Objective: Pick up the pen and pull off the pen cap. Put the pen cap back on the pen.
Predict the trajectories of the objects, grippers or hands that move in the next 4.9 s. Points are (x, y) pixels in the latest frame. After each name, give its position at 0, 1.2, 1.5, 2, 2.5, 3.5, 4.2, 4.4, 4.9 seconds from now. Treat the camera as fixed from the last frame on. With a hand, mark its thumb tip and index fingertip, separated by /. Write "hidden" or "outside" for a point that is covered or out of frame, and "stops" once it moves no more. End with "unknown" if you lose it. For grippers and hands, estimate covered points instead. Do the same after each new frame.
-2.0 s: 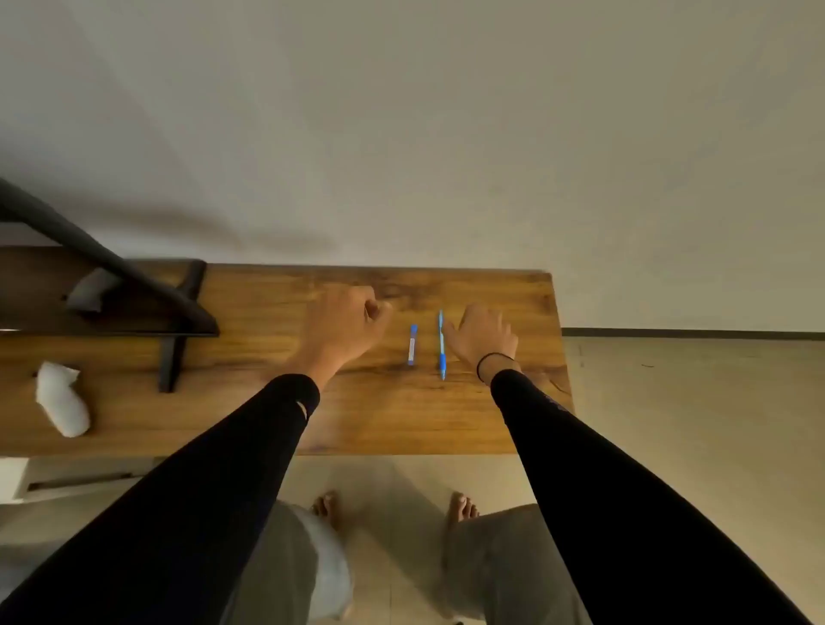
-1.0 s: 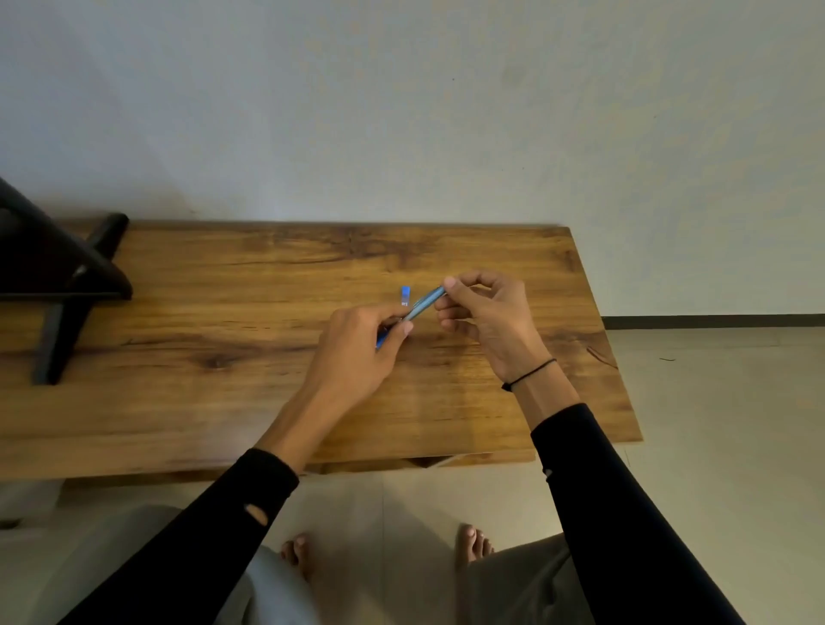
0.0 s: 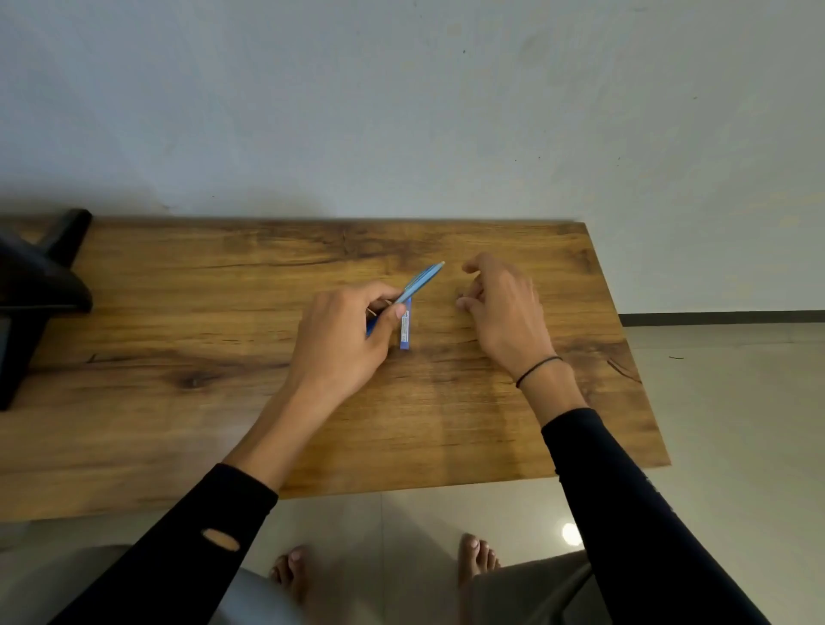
blue mechanical pencil: (401, 299) (403, 298) (406, 297) (429, 297) (452, 350) (484, 372) stops
clear pencil lead case: (405, 325) (405, 325) (405, 325) (405, 325) (405, 325) (402, 309) (373, 302) (367, 301) (416, 293)
small blue lead case cap: (406, 297) (406, 297) (406, 297) (406, 297) (406, 297) (424, 300) (414, 326) (411, 335) (416, 334)
tiny white pencil eraser: (442, 264) (473, 299) (479, 307) hidden hidden hidden hidden hidden hidden
left hand: (397, 302)/(406, 289) (402, 300)/(408, 289) (404, 302)/(412, 293) (434, 303)/(441, 301) (440, 317)/(398, 313) (406, 308)/(399, 298) (387, 290)/(371, 297) (384, 286)/(373, 292) (423, 293)/(429, 275)
right hand: (466, 297)/(466, 273) (488, 280)/(493, 289) (485, 292)/(489, 300) (425, 283)/(431, 293) (434, 326)/(457, 323) (428, 295)/(429, 302) (417, 316)/(425, 324) (415, 325)/(422, 326) (509, 239)/(432, 229)

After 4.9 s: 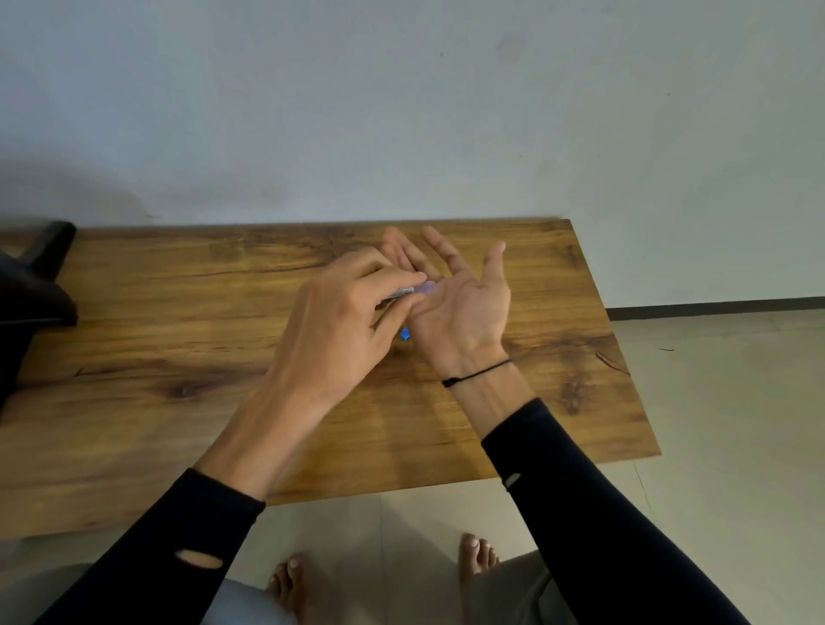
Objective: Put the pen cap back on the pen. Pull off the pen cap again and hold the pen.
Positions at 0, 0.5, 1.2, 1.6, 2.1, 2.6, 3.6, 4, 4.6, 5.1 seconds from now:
blue mechanical pencil: (475, 363) (475, 363) (475, 363) (475, 363) (475, 363) (475, 363) (475, 363) (475, 363) (450, 295) (437, 292)
clear pencil lead case: (405, 292) (432, 293) (374, 298) (363, 317) (379, 313) (379, 313) (379, 313) (379, 313) hidden hidden
left hand: (412, 292)/(417, 274) (420, 290)/(435, 276) (395, 292)/(394, 281) (377, 313)/(368, 302) (431, 293)/(429, 275) (426, 288)/(414, 286) (463, 276)/(437, 304) (487, 336)/(440, 356) (440, 304)/(430, 304) (436, 298)/(425, 299)
right hand: (496, 236)/(420, 229) (519, 231)/(425, 219) (555, 222)/(454, 203) (551, 219)/(448, 200) (544, 215)/(445, 205) (525, 217)/(434, 206) (461, 231)/(470, 233) (483, 234)/(490, 234) (459, 249)/(464, 248) (459, 246)/(463, 246)

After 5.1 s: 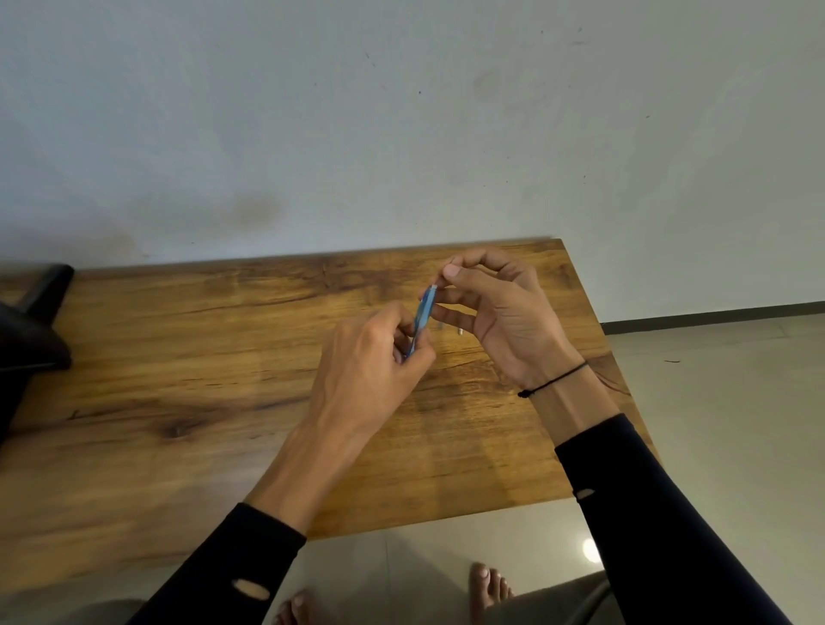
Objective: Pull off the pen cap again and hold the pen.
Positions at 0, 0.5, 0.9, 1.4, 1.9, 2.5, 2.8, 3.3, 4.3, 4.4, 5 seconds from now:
blue mechanical pencil: (416, 331) (415, 334) (414, 327) (412, 319) (409, 322) (412, 333) (411, 333) (406, 322) (400, 319) stops
translucent blue pencil end cap: (443, 323) (443, 323) (443, 323) (443, 323) (443, 323) (443, 323) (443, 323) (443, 323) (445, 275) (444, 277) (441, 282)
tiny white pencil eraser: (460, 331) (460, 331) (460, 331) (464, 331) (455, 314) (442, 287) (448, 291) (446, 282) (441, 281) hidden hidden
left hand: (426, 327)/(415, 329) (425, 327)/(414, 324) (423, 322)/(412, 322) (419, 317)/(409, 327) (417, 320)/(404, 328) (424, 325)/(413, 324) (420, 326)/(410, 326) (415, 317)/(406, 314) (408, 319)/(399, 308) stops
right hand: (445, 276)/(450, 275) (440, 283)/(442, 281) (437, 291)/(434, 278) (471, 332)/(459, 327) (475, 301)/(470, 291) (448, 288)/(445, 277) (452, 293)/(450, 287) (452, 286)/(446, 266) (455, 271)/(453, 258) (453, 273)/(456, 264) (444, 279)/(447, 273)

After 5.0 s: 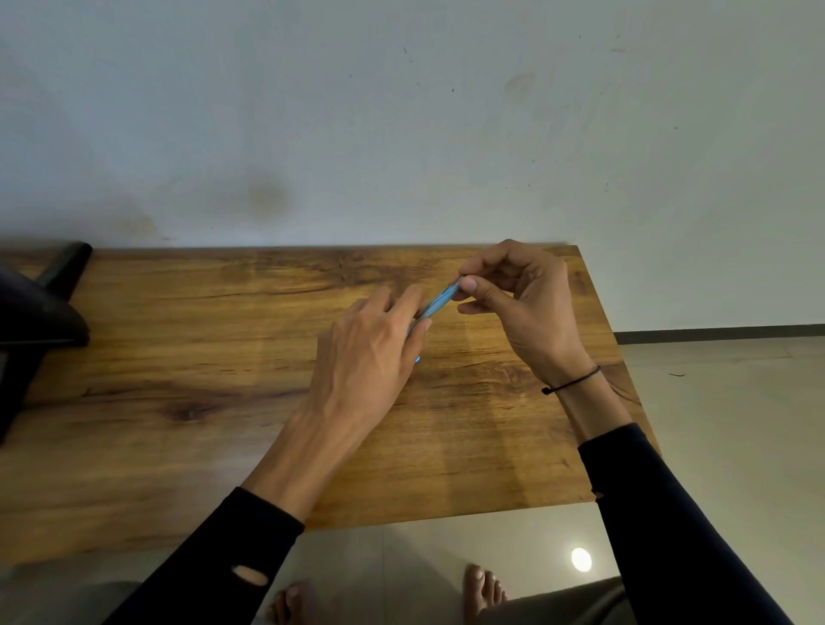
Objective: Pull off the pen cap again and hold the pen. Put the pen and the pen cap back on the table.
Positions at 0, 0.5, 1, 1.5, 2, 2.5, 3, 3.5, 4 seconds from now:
blue mechanical pencil: (421, 318) (427, 301) (442, 294) (599, 167) outside outside outside outside outside
translucent blue pencil end cap: (462, 281) (458, 263) (478, 237) (707, 122) outside outside outside outside outside
left hand: (425, 313)/(417, 303) (427, 302)/(422, 300) (440, 323)/(437, 325) (416, 333)/(437, 331) (417, 324)/(426, 332) (420, 319)/(426, 327) (408, 287)/(414, 293) (404, 282)/(410, 285) (401, 282)/(405, 286)
right hand: (463, 279)/(467, 273) (450, 283)/(456, 266) (470, 249)/(463, 244) (693, 112)/(663, 158) outside outside outside outside outside

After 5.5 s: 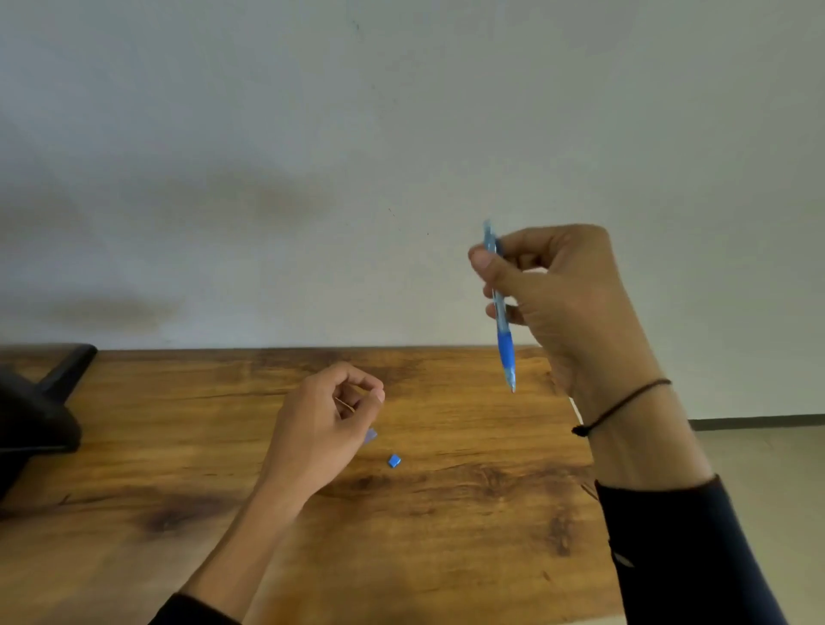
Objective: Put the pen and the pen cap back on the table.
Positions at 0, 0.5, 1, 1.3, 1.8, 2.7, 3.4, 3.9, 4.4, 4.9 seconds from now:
blue mechanical pencil: (500, 307) (466, 450) (444, 410) (444, 410) (444, 410) (444, 410) (444, 410) (444, 410) (431, 442) (432, 444)
clear pencil lead case: (369, 437) (363, 440) (357, 443) (364, 440) (365, 438) (389, 426) (391, 425) (393, 439) (395, 446) (389, 448)
small blue lead case cap: (394, 460) (394, 460) (394, 460) (394, 460) (397, 456) (410, 413) (408, 415) (395, 404) (393, 417) (387, 420)
translucent blue pencil end cap: (487, 225) (453, 402) (441, 398) (441, 398) (441, 398) hidden hidden hidden (422, 396) (422, 398)
left hand: (376, 392)/(380, 395) (372, 417)/(365, 421) (362, 434)/(350, 420) (360, 433)/(352, 429) (366, 428)/(353, 432) (389, 419)/(382, 416) (393, 421)/(387, 418) (401, 425)/(394, 426) (401, 431)/(395, 438) (392, 430)/(383, 444)
right hand: (472, 258)/(478, 264) (449, 408)/(465, 404) (436, 412)/(449, 410) (443, 409)/(449, 400) (400, 451)/(397, 448) (406, 418)/(409, 410) (406, 420)/(412, 412) (419, 395)/(433, 398) (429, 429)/(441, 422) (446, 424)/(452, 429)

